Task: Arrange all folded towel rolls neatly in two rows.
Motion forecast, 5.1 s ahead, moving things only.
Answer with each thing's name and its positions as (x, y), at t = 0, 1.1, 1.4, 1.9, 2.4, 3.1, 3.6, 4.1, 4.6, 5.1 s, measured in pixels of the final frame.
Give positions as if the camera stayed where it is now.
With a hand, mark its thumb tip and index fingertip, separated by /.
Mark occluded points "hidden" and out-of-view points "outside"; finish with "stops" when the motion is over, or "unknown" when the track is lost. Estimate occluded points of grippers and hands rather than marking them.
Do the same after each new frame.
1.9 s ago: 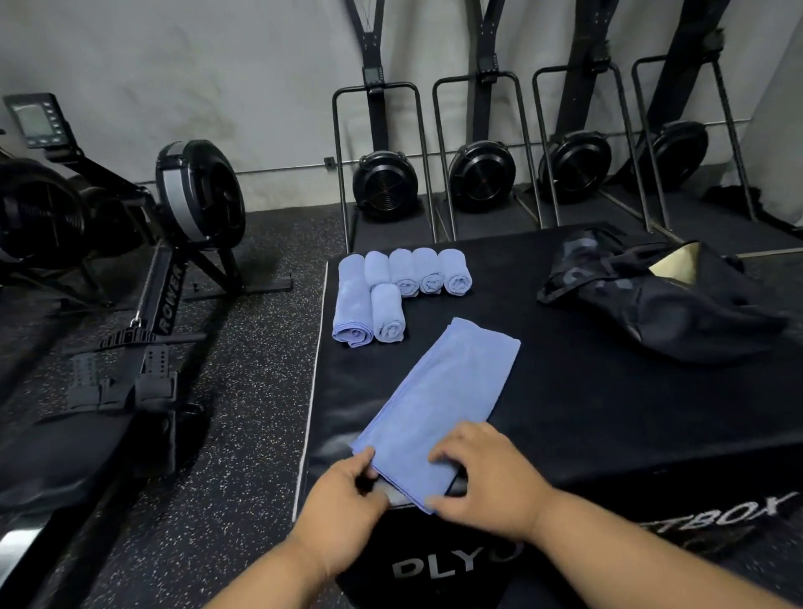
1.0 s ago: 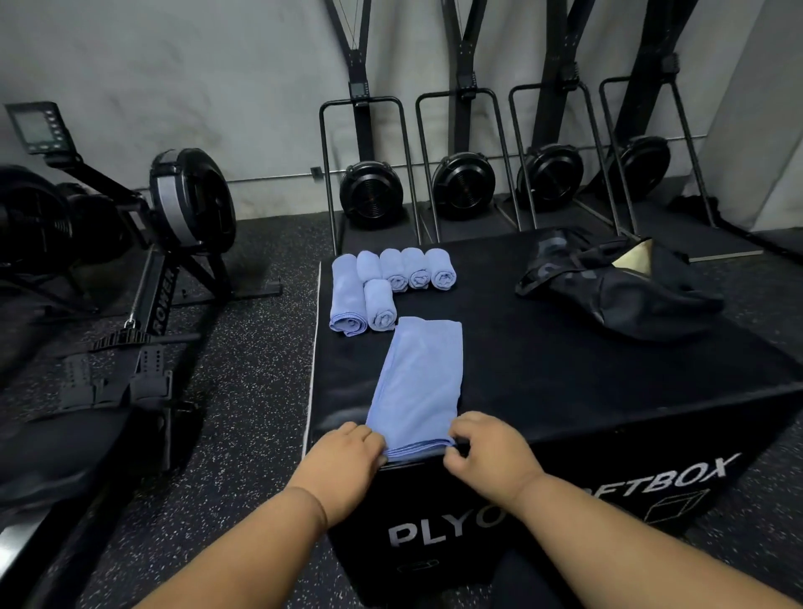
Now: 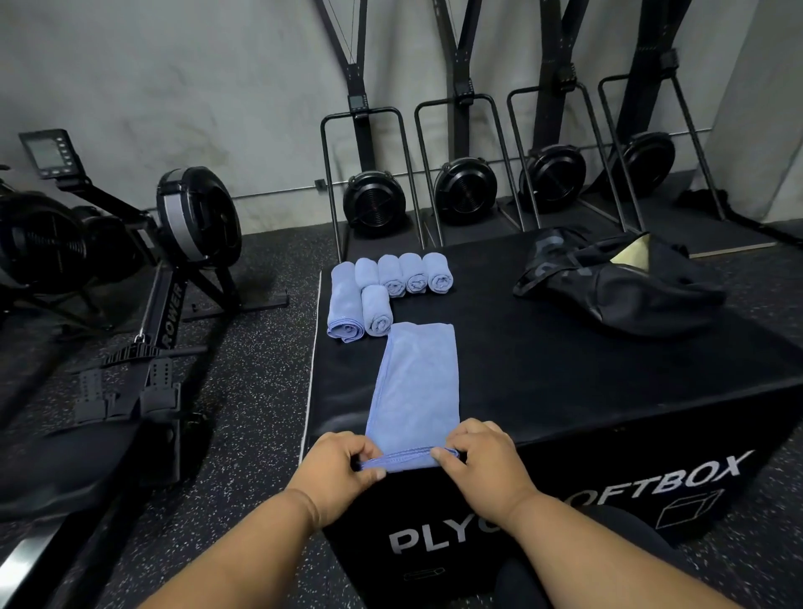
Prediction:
light blue towel: (415, 397) (417, 394) (414, 394) (407, 396) (411, 397) (404, 399) (398, 404) (391, 403) (396, 405) (393, 416)
left hand: (382, 472)/(377, 467) (380, 475)/(382, 454) (379, 467)/(381, 454) (379, 443)/(370, 453) (381, 438)/(377, 441) (380, 443)/(373, 456) (374, 441)/(374, 439) (369, 436)/(372, 444) (369, 451)/(373, 431) (372, 448)/(370, 421)
right hand: (434, 445)/(443, 460) (440, 472)/(436, 465) (437, 479)/(436, 457) (438, 450)/(445, 456) (431, 464)/(436, 452) (439, 435)/(436, 431) (425, 432)/(427, 434) (427, 434)/(430, 422) (429, 417)/(443, 435) (418, 424)/(440, 442)

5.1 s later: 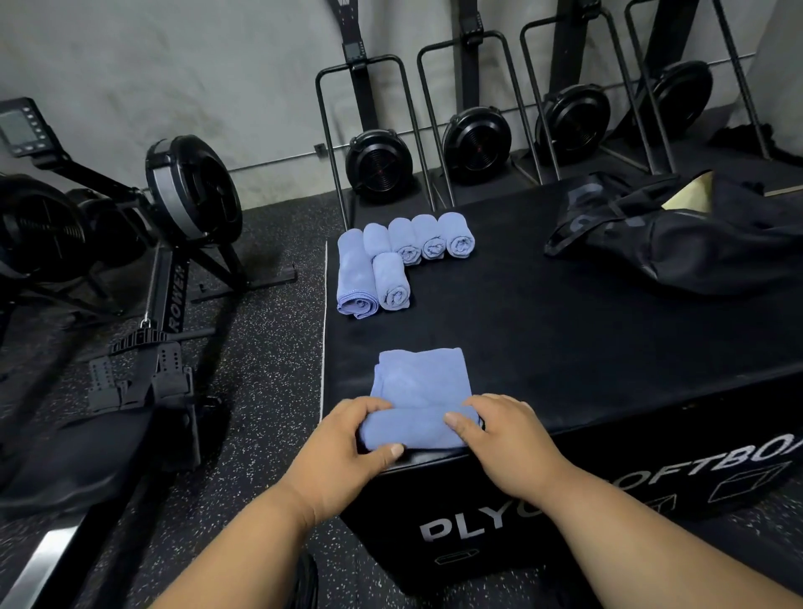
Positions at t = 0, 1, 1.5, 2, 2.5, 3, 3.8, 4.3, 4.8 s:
light blue towel: (420, 404) (419, 415) (417, 409) (421, 406) (442, 337) (427, 269) (415, 270) stops
left hand: (398, 443)/(394, 411) (394, 417)/(391, 430) (394, 405)/(397, 392) (393, 384)/(391, 369) (372, 380)/(368, 365) (368, 378)/(365, 364) (371, 377)/(369, 366) (371, 385)/(370, 374) (244, 494)/(247, 493)
right hand: (450, 413)/(477, 432) (437, 421)/(448, 385) (436, 401)/(452, 404) (441, 416)/(441, 389) (458, 350)/(463, 375) (435, 269)/(445, 292) (422, 267)/(441, 282) (406, 335)/(436, 308) (314, 434)/(330, 393)

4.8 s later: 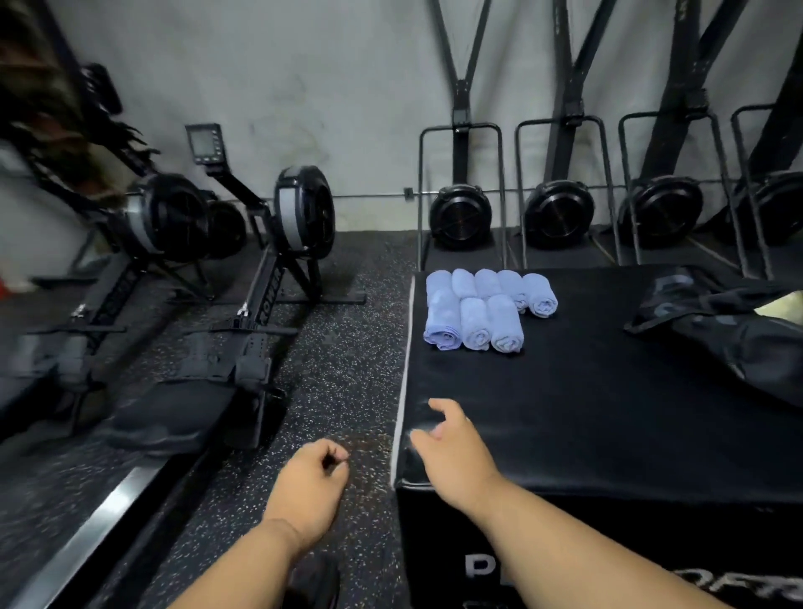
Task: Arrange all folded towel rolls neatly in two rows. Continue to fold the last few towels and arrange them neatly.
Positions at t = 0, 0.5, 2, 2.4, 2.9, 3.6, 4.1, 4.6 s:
light blue towel: hidden hidden outside outside outside (528, 440) (502, 449) (460, 449)
left hand: (341, 468)/(345, 468) outside outside outside outside (477, 335)/(485, 316) (438, 351)/(444, 358) (373, 332)/(381, 346)
right hand: (414, 433)/(426, 403) (37, 608)/(42, 602) outside outside outside (557, 338)/(576, 359) (518, 345)/(551, 358) (539, 344)/(514, 323)

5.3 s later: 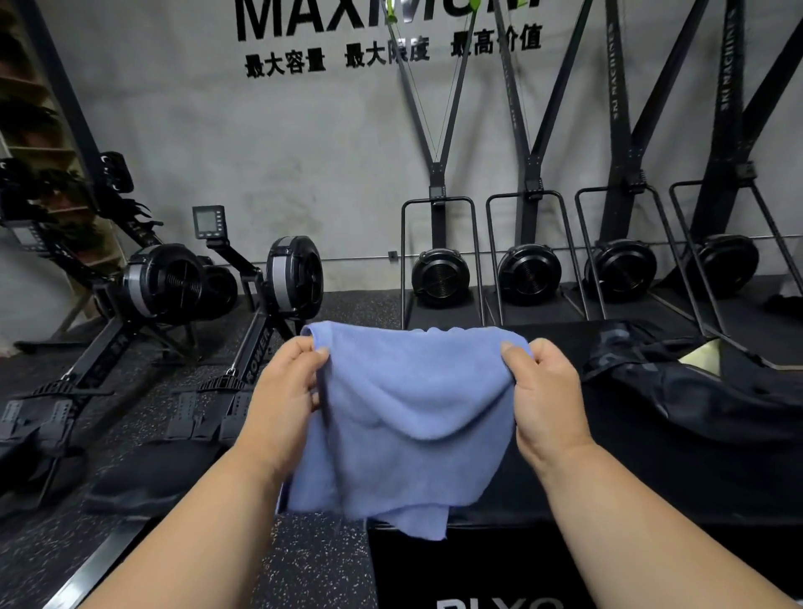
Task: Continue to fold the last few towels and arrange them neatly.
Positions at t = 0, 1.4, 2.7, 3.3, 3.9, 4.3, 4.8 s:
light blue towel: (408, 421) (447, 431) (444, 435) (448, 445) (446, 447) stops
left hand: (324, 353)/(330, 358) (394, 478)/(382, 491) (380, 473)/(377, 477) (390, 481)/(391, 482) (369, 500)/(365, 506) (361, 498)/(358, 505) (360, 500)/(360, 503)
right hand: (501, 350)/(526, 372) (510, 468)/(528, 478) (512, 485)/(528, 485) (518, 508)/(537, 510) (512, 510)/(531, 517) (512, 502)/(525, 518) (494, 512)/(513, 530)

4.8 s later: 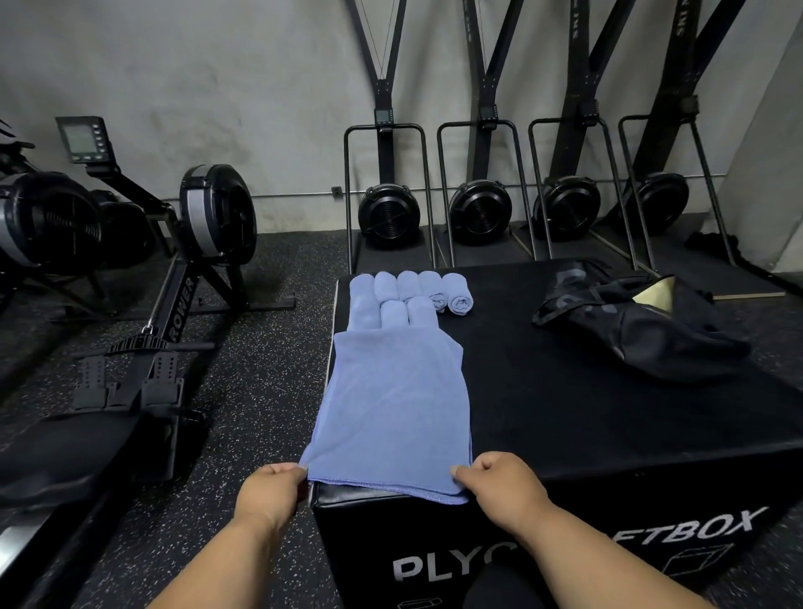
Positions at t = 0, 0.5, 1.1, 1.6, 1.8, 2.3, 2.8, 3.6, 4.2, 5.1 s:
light blue towel: (394, 413) (396, 413) (393, 414) (393, 424) (393, 431) (399, 390) (417, 330) (421, 415) (428, 429) (426, 436)
left hand: (303, 475)/(304, 478) (321, 460)/(310, 469) (306, 445)/(301, 464) (297, 465)/(295, 477) (293, 467)/(284, 468) (283, 379)/(299, 367) (325, 268)/(318, 243) (329, 471)/(336, 470) (364, 441)/(349, 414) (430, 466)/(420, 434)
right hand: (454, 479)/(476, 497) (463, 481)/(473, 487) (468, 488)/(468, 483) (461, 499)/(474, 492) (476, 505)/(484, 494) (503, 370)/(495, 356) (510, 250)/(500, 232) (510, 474)/(500, 458) (489, 465)/(494, 445) (442, 435)/(430, 429)

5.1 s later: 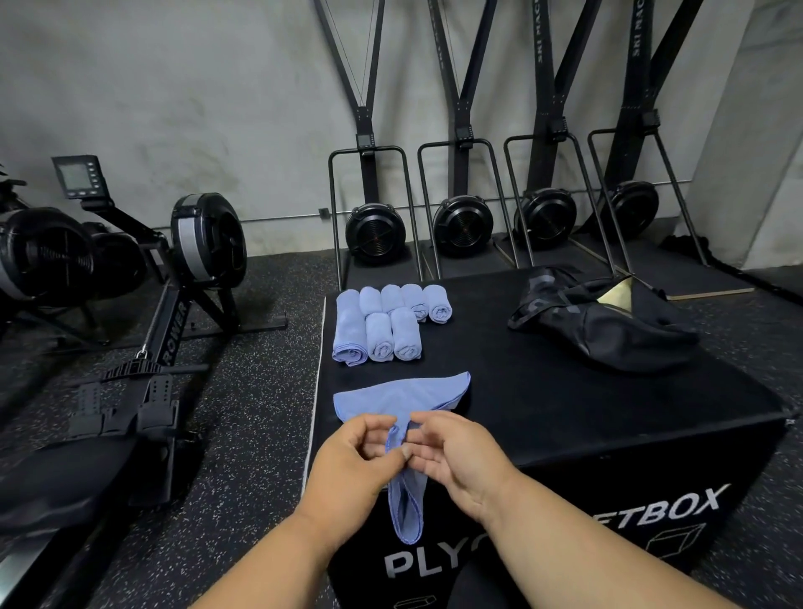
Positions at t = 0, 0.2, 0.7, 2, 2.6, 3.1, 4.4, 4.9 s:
light blue towel: (401, 427) (400, 428) (398, 432) (392, 437) (381, 454) (326, 477) (393, 444) (393, 442)
left hand: (405, 453)/(396, 425) (397, 445)/(390, 429) (388, 448)/(386, 446) (380, 447)/(373, 442) (353, 444)/(347, 429) (245, 449)/(250, 431) (311, 409)/(315, 404) (314, 408)/(318, 406)
right hand: (416, 426)/(405, 422) (406, 443)/(400, 427) (398, 462)/(395, 449) (388, 455)/(391, 452) (406, 469)/(398, 453) (431, 438)/(430, 436) (471, 456)/(476, 425) (478, 416)/(483, 421)

